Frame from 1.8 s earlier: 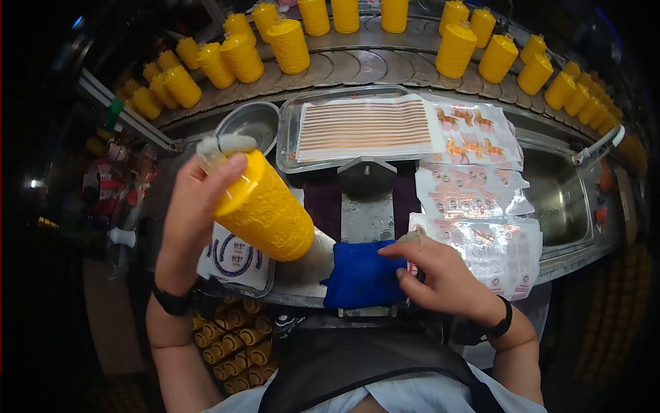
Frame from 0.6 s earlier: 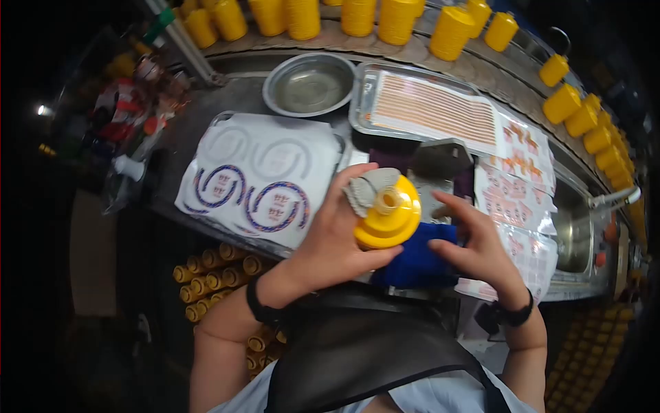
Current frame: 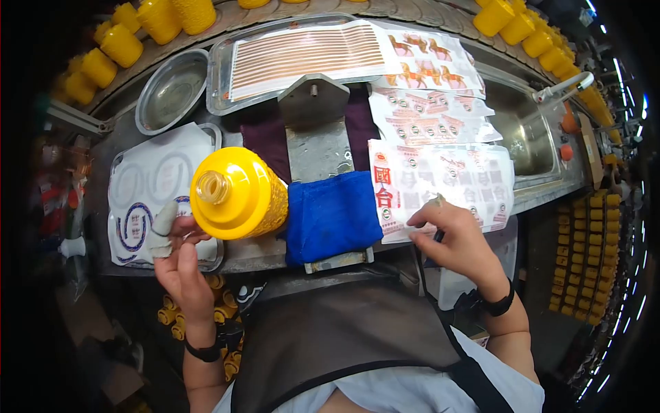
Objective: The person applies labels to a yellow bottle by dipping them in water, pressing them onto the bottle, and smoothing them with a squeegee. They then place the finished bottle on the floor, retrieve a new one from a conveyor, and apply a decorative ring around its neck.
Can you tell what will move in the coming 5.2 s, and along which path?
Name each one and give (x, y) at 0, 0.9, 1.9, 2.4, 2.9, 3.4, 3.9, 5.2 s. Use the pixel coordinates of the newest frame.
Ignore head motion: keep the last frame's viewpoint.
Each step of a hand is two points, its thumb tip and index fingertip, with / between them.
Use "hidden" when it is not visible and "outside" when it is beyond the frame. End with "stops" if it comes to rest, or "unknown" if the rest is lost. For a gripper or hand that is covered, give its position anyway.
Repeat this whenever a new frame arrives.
translucent white cover sheet: (454, 184) (454, 184) (454, 184) (488, 177) (549, 200) (478, 258) hidden hidden
dark blue squeegee: (438, 235) (401, 186) (469, 214) (495, 226) (550, 245) (525, 269) (472, 212) (451, 220)
left hand: (186, 248)/(173, 207) (203, 255)/(192, 226) (173, 228)/(176, 214) (182, 224)/(182, 210) (176, 221)/(174, 206) (167, 212)/(164, 197) (130, 247)/(124, 230) (165, 194)/(172, 182)
right hand: (419, 235)/(417, 222) (394, 160)/(374, 137) (527, 191)/(534, 186) (485, 197)/(508, 187) (564, 225)/(562, 221) (534, 248)/(538, 253) (466, 157)/(466, 158) (438, 168)/(440, 167)

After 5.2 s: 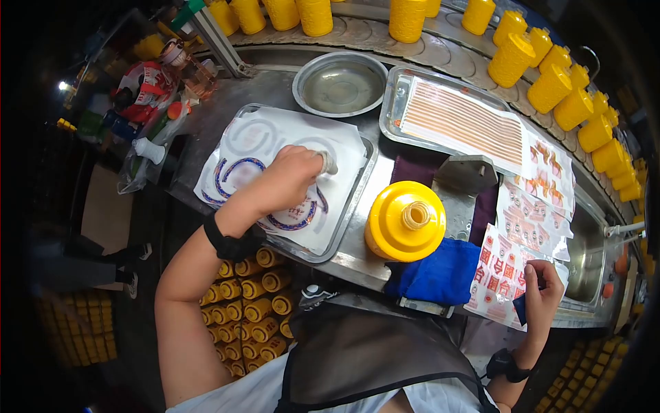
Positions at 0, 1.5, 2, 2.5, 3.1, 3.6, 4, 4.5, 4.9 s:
blue patterned ring decal: (321, 196) (556, 217) (440, 292) (413, 262) (407, 252) (394, 243) (392, 238) (383, 232) (380, 216)
white curved backing strip: hidden (547, 237) (504, 286) (485, 254) (476, 228) (461, 245) (454, 243) stops
dark blue squeegee: (520, 309) (500, 302) (475, 340) (468, 300) (462, 271) hidden hidden hidden hidden
left hand: (311, 175)/(324, 169) (559, 217)/(546, 142) (400, 270)/(385, 178) (374, 257)/(347, 184) (381, 232)/(365, 184) (377, 202)/(374, 169) (381, 225)/(382, 169) (374, 209)/(381, 170) (382, 233)/(385, 173)
right hand: (529, 267)/(529, 267) (515, 259)/(512, 195) (478, 285)/(470, 271) (458, 257)/(452, 251) (456, 242)/(449, 220) (424, 249)/(443, 207) (411, 249)/(437, 194) (409, 251)/(435, 194) (404, 251)/(433, 193)

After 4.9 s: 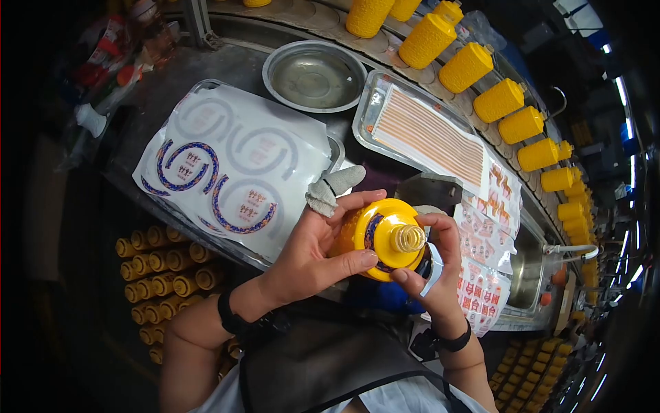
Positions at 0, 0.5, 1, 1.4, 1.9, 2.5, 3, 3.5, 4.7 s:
yellow embossed bottle: (379, 240) (380, 239) (376, 238) (383, 240) (374, 230) (366, 230) (358, 239) (354, 239) (350, 239)
blue patterned ring decal: (369, 240) (371, 247) (372, 254) (375, 258) (371, 251) (392, 267) (384, 274) (378, 274) (383, 270)
white curved backing strip: (435, 268) (435, 265) (432, 265) (434, 264) (439, 264) (447, 241) (423, 273) (422, 254) hidden
left hand: (375, 260)/(376, 193) (365, 231)/(363, 176) (350, 274)/(346, 212) (366, 238)/(368, 208) (368, 304)/(372, 274) (398, 280)/(405, 214) (379, 279)/(386, 204) (379, 290)/(380, 209) (374, 270)/(376, 200)
right hand: (389, 275)/(420, 218) (388, 274)/(418, 218) (387, 272)/(418, 216) (387, 272)/(420, 217) (404, 269)/(420, 224) (427, 245)/(427, 224) (405, 273)/(416, 234) (408, 256)/(413, 232) (395, 272)/(415, 229)

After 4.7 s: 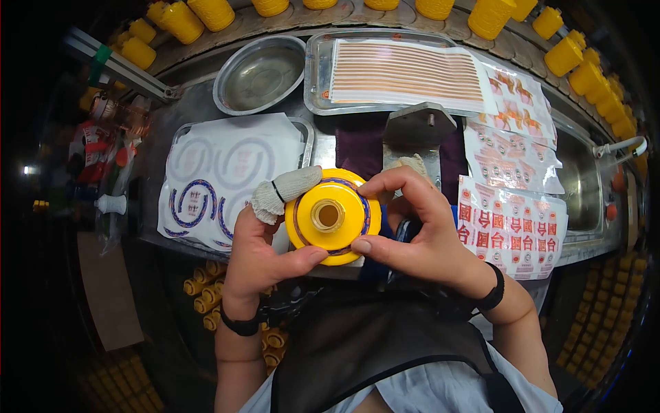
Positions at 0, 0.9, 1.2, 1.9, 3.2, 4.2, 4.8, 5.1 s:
yellow embossed bottle: (332, 217) (333, 221) (334, 221) (339, 221) (345, 211) (332, 210) (332, 217) (336, 215)
blue patterned ring decal: (336, 251) (330, 255) (332, 255) (365, 222) (376, 231) (334, 226) (328, 229) (334, 237)
dark blue squeegee: (404, 231) (398, 243) (402, 242) (414, 291) hidden hidden hidden hidden
left hand: (322, 255)/(309, 177) (307, 236)/(308, 176) (308, 238)/(306, 179) (338, 256)/(310, 179) (359, 241)/(303, 185) (348, 253)/(301, 162) (352, 255)/(316, 178) (353, 255)/(320, 178)
right hand: (358, 248)/(366, 191) (353, 254)/(366, 200) (354, 254)/(369, 199) (393, 246)/(388, 224) (337, 279)/(286, 238) (310, 184)/(288, 198) (416, 255)/(366, 232) (401, 250)/(400, 191)

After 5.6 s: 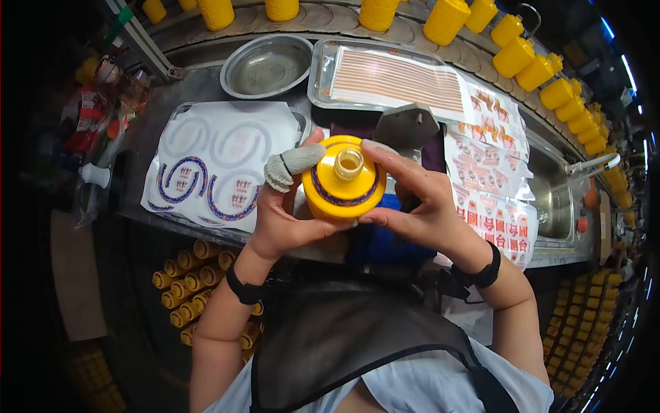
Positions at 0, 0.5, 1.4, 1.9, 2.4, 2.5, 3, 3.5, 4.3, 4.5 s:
yellow embossed bottle: (343, 181) (345, 185) (347, 176) (424, 205) (423, 194) stops
blue patterned ring decal: (340, 201) (319, 179) (328, 159) (431, 151) (424, 144) (423, 144) (420, 147) (423, 145) (430, 142) (428, 140)
golden horse decal: (502, 112) (502, 112) (502, 112) (502, 112) (502, 112) (502, 112) (499, 105) (499, 106) (536, 195) (526, 214)
dark blue squeegee: hidden hidden hidden (519, 174) (511, 126) (511, 124) (508, 115) (507, 115) (547, 212) (534, 225)
left hand: (340, 224)/(320, 150) (348, 222)/(329, 179) (357, 200)/(307, 136) (439, 185)/(418, 148) (437, 179)/(412, 138) (435, 178)/(408, 140) (437, 180)/(406, 143) (439, 177)/(407, 143) (436, 172)/(416, 140) (433, 172)/(412, 139)
right hand: (366, 222)/(366, 147) (363, 244)/(347, 218) (440, 188)/(448, 154) (520, 150)/(525, 147) (505, 109)/(513, 96) (504, 107)/(510, 93) (499, 97)/(504, 92) (500, 95)/(503, 93) (542, 190)/(544, 193) (529, 211)/(533, 212)

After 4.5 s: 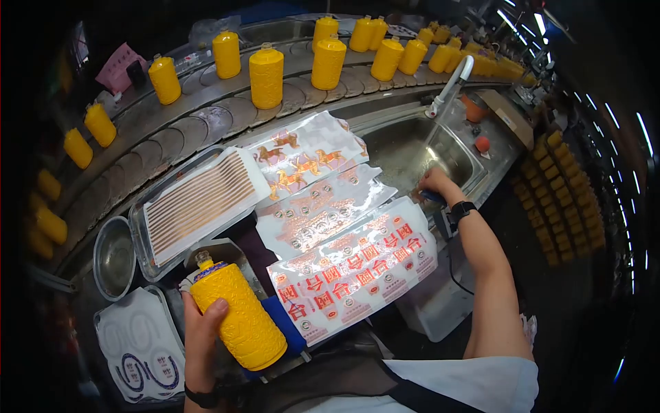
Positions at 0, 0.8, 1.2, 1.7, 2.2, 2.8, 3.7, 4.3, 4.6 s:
yellow embossed bottle: (238, 315) (238, 314) (233, 319) (227, 322) (226, 319) stops
blue patterned ring decal: (210, 272) (207, 268) (202, 275) (192, 279) (199, 272) stops
golden horse decal: (418, 193) (414, 176) (266, 331) (231, 309) stops
dark blue squeegee: (432, 197) (434, 203) (325, 348) (253, 311) (275, 333) hidden hidden hidden hidden
left hand: (222, 302)/(206, 274) (218, 307)/(197, 278) (215, 329)/(195, 292) (210, 317)/(187, 284) (206, 317)/(188, 285) (207, 320)/(188, 285) (201, 315)/(189, 285) stops
right hand: (417, 190)/(422, 186) (421, 174)/(428, 173) (270, 328)/(272, 319) (210, 296)/(210, 284) (232, 309)/(243, 284) (230, 310)/(242, 284) (237, 302)/(244, 280) (231, 305)/(240, 282) (231, 304)/(240, 281)

